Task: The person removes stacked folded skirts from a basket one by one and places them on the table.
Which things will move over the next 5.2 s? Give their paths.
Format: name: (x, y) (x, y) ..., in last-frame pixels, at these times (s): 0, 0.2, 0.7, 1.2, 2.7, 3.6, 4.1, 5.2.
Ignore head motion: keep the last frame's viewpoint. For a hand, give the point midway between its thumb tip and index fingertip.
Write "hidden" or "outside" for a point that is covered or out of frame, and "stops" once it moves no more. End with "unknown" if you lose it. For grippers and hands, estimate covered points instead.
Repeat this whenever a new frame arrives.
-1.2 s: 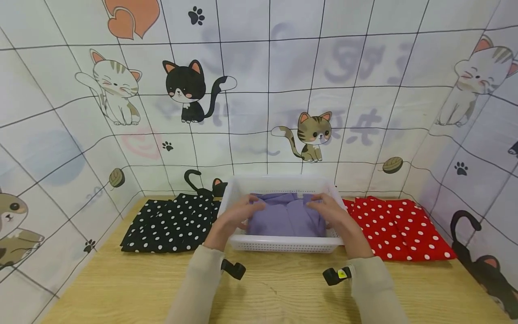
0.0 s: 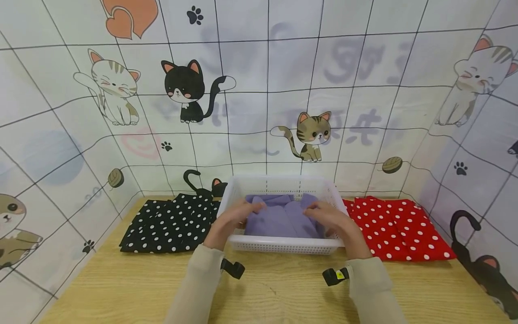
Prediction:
folded purple skirt: (283, 218) (283, 218) (281, 218) (280, 219) (283, 220) (285, 214) (282, 207) (284, 204)
left hand: (265, 208) (264, 208) (269, 213) (271, 214) (269, 209) (268, 202) (262, 195) (262, 191)
right hand: (309, 214) (309, 217) (306, 220) (301, 220) (305, 216) (307, 202) (308, 195) (310, 187)

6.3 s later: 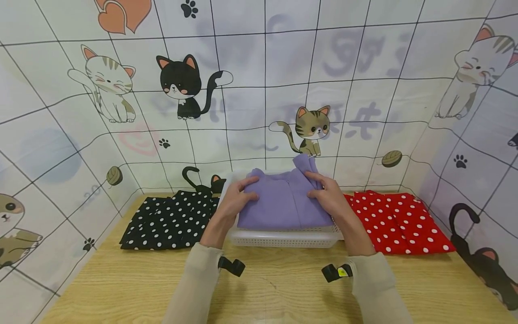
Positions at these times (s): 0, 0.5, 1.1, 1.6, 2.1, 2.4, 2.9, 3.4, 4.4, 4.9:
folded purple skirt: (284, 200) (284, 198) (286, 202) (290, 217) (295, 239) (295, 247) (297, 254) (293, 261) (295, 271) (294, 282)
left hand: (262, 187) (262, 183) (261, 186) (262, 199) (263, 222) (262, 228) (262, 231) (263, 232) (264, 247) (258, 273)
right hand: (311, 182) (311, 180) (315, 182) (320, 197) (325, 218) (323, 223) (325, 228) (321, 243) (323, 249) (323, 278)

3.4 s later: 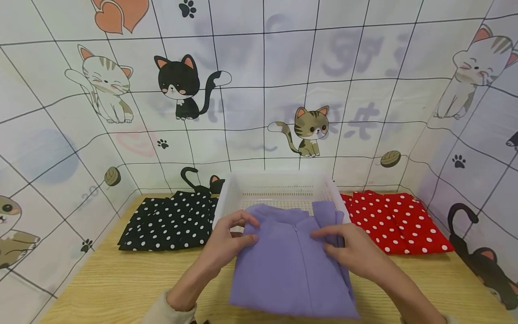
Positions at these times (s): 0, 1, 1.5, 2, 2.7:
folded purple skirt: (292, 262) (294, 272) (293, 283) (286, 292) (286, 292)
left hand: (262, 233) (263, 248) (257, 274) (255, 284) (252, 281)
right hand: (321, 244) (322, 250) (323, 279) (311, 277) (320, 276)

